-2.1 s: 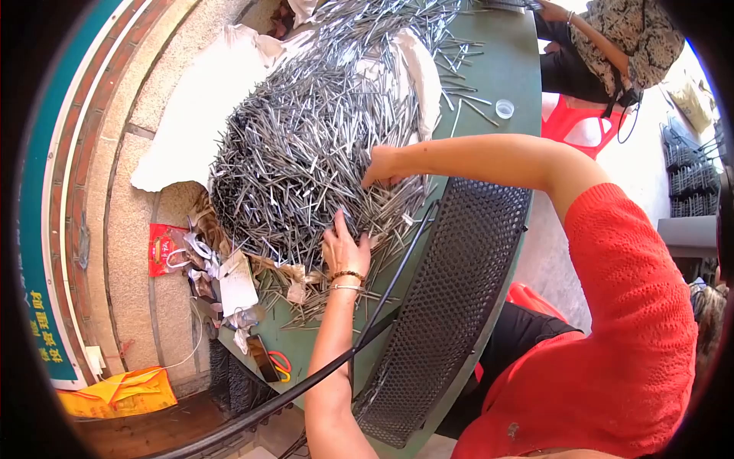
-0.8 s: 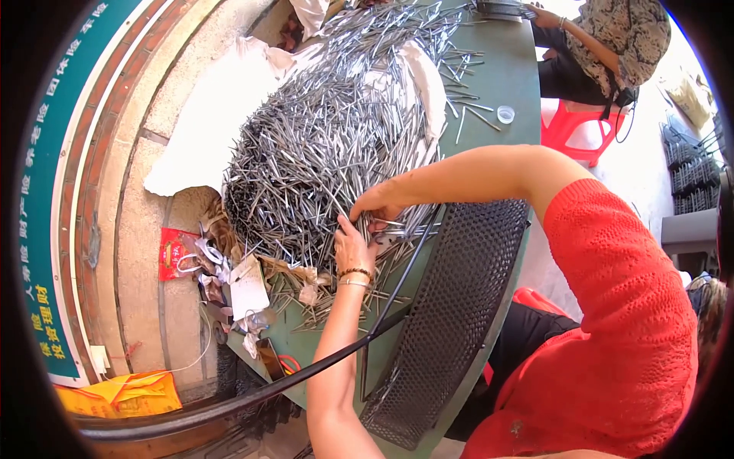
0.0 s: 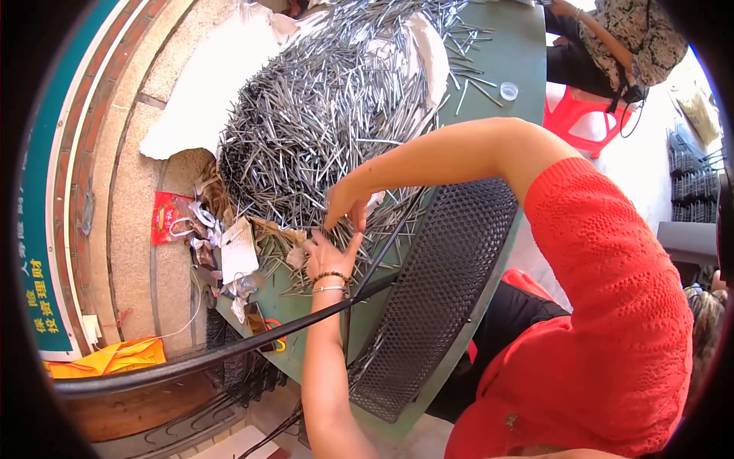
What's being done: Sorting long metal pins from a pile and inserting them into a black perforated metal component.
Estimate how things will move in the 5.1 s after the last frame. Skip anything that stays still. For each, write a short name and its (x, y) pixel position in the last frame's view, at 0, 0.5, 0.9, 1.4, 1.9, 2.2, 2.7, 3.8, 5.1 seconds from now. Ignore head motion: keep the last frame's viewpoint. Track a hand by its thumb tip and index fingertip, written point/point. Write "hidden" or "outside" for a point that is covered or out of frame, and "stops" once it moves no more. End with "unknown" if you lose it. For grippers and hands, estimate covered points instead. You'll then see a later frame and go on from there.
bundle of long metal pins: (339, 233) (343, 225) (338, 229) (332, 230) (323, 280) (330, 298) (328, 297) (291, 337) (296, 357)
left hand: (361, 240)/(312, 231) (371, 237)/(318, 223) (351, 247)/(312, 229) (343, 251)/(310, 232) (330, 305)/(307, 283) (340, 321)/(308, 299) (364, 315)/(309, 290) (302, 328)/(296, 325) (290, 345)/(292, 345)
right hand: (323, 231)/(339, 226) (411, 139)/(408, 146) (487, 141)/(493, 120) (477, 154)/(482, 130) (477, 148)/(481, 126) (475, 144)/(479, 124) (477, 141)/(483, 119) (484, 134)/(489, 113) (483, 135)/(487, 114)

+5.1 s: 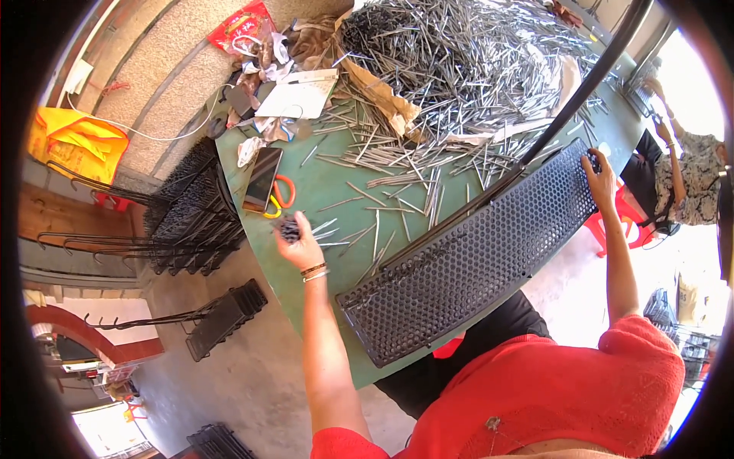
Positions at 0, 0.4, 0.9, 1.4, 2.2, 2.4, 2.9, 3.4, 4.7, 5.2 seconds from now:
bundle of long metal pins: (291, 231) (263, 228) (292, 293) (386, 345) (432, 359) (423, 359) stops
left hand: (297, 212)/(296, 216) (259, 212)/(268, 216) (267, 276)/(291, 277) (366, 330)/(385, 331) (432, 350)/(439, 342) (424, 350)/(429, 342) (424, 352)/(425, 339) (427, 355)/(426, 340) (419, 353)/(419, 336) (425, 353)/(424, 340)
right hand: (585, 160)/(592, 151) (583, 158)/(591, 150) (463, 311)/(451, 265) (460, 315)/(455, 320) (426, 345)/(429, 339) (418, 325)/(418, 319) (343, 306)/(335, 298) (352, 314)/(339, 312) (387, 325)/(391, 318) (354, 302)/(345, 289)

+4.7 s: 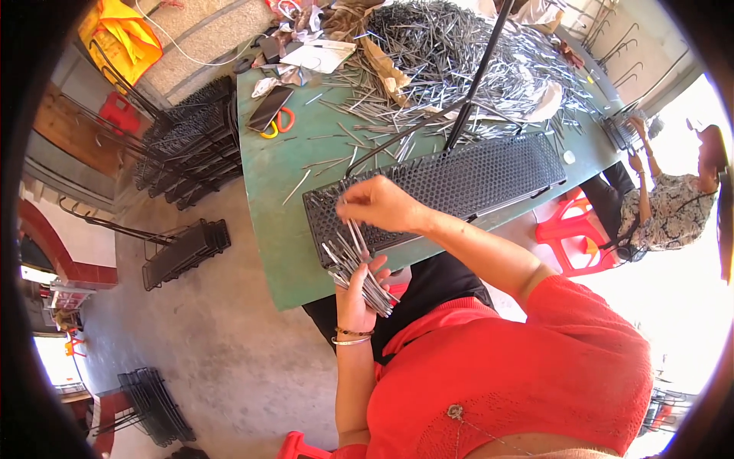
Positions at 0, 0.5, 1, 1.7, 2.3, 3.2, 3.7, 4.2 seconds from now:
left hand: (363, 265)/(365, 254) (368, 268)/(369, 259) (371, 270)/(371, 259) (374, 269)/(374, 253) (375, 268)/(377, 256) (381, 271)/(382, 261) (368, 268)/(370, 255) (372, 270)/(374, 261)
right hand: (340, 217)/(345, 218) (318, 188)/(314, 176) (321, 201)/(313, 188) (347, 218)/(355, 217) (337, 179)/(338, 173) (338, 195)/(331, 181) (352, 254)/(362, 255) (316, 191)/(313, 177)

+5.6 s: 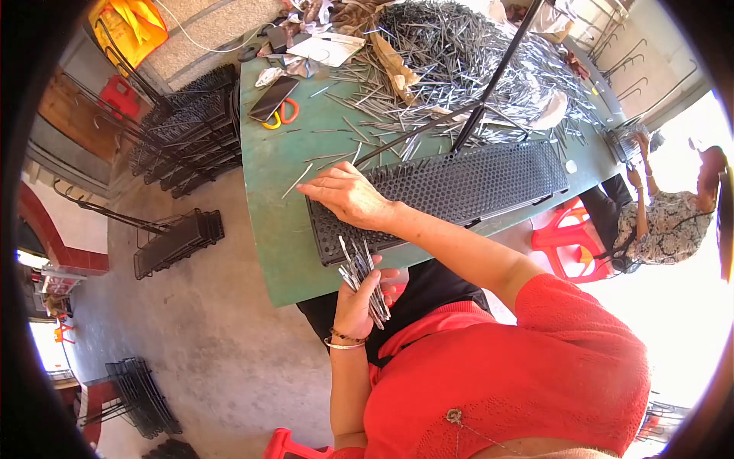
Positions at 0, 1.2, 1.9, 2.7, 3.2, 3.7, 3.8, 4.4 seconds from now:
right hand: (321, 202)/(305, 190) (331, 180)/(328, 168) (352, 231)/(363, 225) (346, 170)/(350, 173) (340, 182)/(341, 172) (342, 189)/(340, 180) (340, 192)/(337, 182) (334, 197)/(329, 186)

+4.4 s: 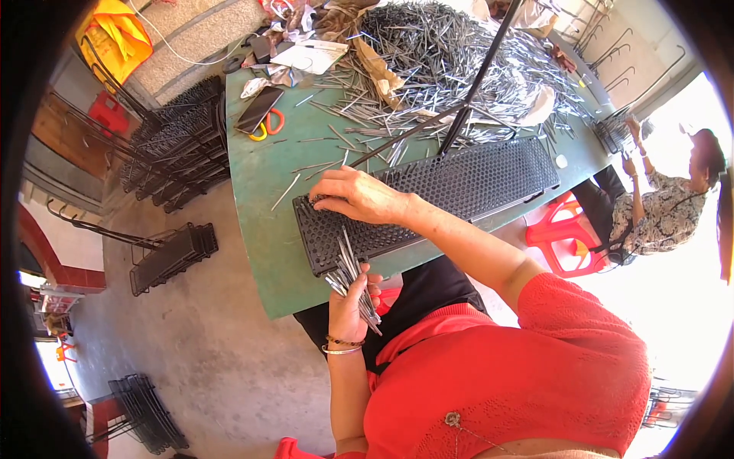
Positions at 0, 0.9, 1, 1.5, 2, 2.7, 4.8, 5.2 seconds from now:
bundle of long metal pins: (353, 283) (354, 282) (354, 282) (354, 282) (355, 283) (352, 282) (353, 300) (383, 327)
left hand: (362, 277)/(365, 267) (363, 277)/(365, 267) (363, 277)/(365, 266) (362, 278)/(364, 266) (364, 276)/(366, 266) (363, 277)/(362, 263) (358, 283)/(364, 273) (395, 322)/(398, 313)
right hand: (322, 208)/(315, 197) (326, 206)/(323, 194) (326, 205)/(323, 193) (328, 200)/(326, 186) (326, 209)/(313, 192) (348, 196)/(351, 190) (314, 197)/(325, 195) (307, 204)/(308, 193)

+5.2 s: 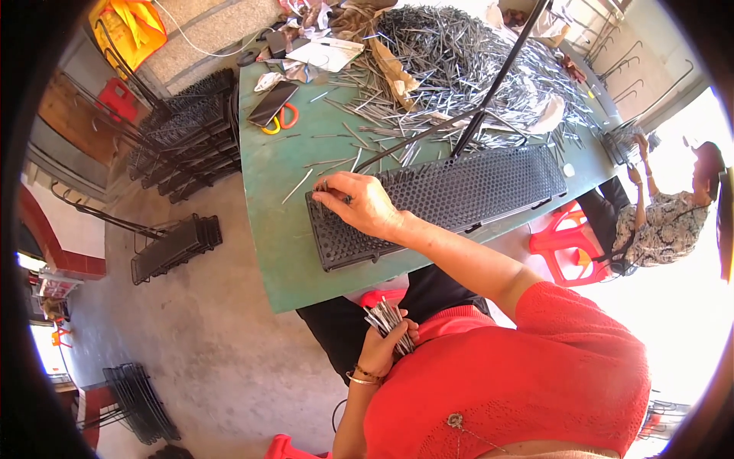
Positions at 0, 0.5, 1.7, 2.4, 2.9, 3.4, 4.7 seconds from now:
bundle of long metal pins: (389, 326) (364, 317) hidden (363, 314) (363, 312) (363, 303) (365, 289)
left hand: (402, 321)/(404, 313) (371, 308)/(376, 299) unknown
right hand: (321, 198)/(323, 188) (321, 202)/(319, 191) (323, 200)/(323, 190) (320, 208)/(315, 193) (317, 213)/(307, 201) (326, 204)/(321, 189) (342, 187)/(339, 173)

